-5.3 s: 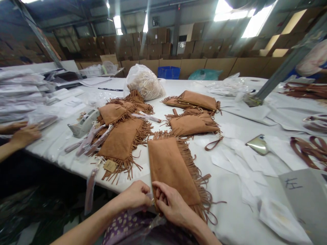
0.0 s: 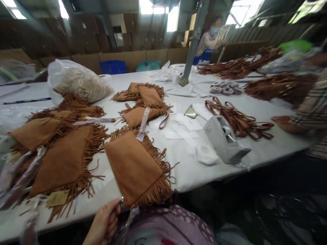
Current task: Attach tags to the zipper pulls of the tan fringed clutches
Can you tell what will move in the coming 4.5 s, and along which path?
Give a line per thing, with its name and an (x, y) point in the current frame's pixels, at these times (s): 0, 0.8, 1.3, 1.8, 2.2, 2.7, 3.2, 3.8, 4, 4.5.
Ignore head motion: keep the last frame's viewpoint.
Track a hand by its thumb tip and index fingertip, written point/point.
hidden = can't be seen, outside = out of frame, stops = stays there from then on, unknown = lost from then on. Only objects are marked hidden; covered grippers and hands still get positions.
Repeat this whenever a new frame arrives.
tan fringed clutch: (133, 167) hidden hidden (132, 162) (128, 163) (127, 163) (121, 168) (124, 165) (124, 165) (127, 163)
piece of clear tape: (242, 164) (249, 162) (244, 165) (175, 186) (114, 204) (115, 202) hidden hidden hidden hidden

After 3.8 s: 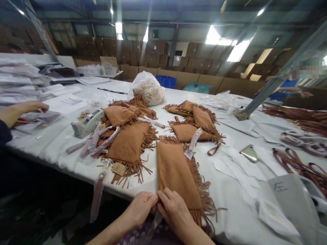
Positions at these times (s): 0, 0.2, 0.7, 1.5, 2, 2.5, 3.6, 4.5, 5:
left hand: (158, 193)/(153, 208) (158, 189)/(156, 204) (163, 189)/(160, 206) (164, 196)/(157, 208) (158, 196)/(158, 198) (156, 194)/(156, 184) (149, 198)/(155, 196) (162, 187)/(160, 182) (178, 173)/(172, 161)
right hand: (159, 199)/(158, 200) (159, 195)/(158, 197) (158, 197)/(157, 199) (191, 184)/(191, 176) (191, 184)/(191, 176) (192, 185)/(192, 177) (192, 184)/(192, 176) (194, 186)/(193, 178) (209, 185)/(208, 173)

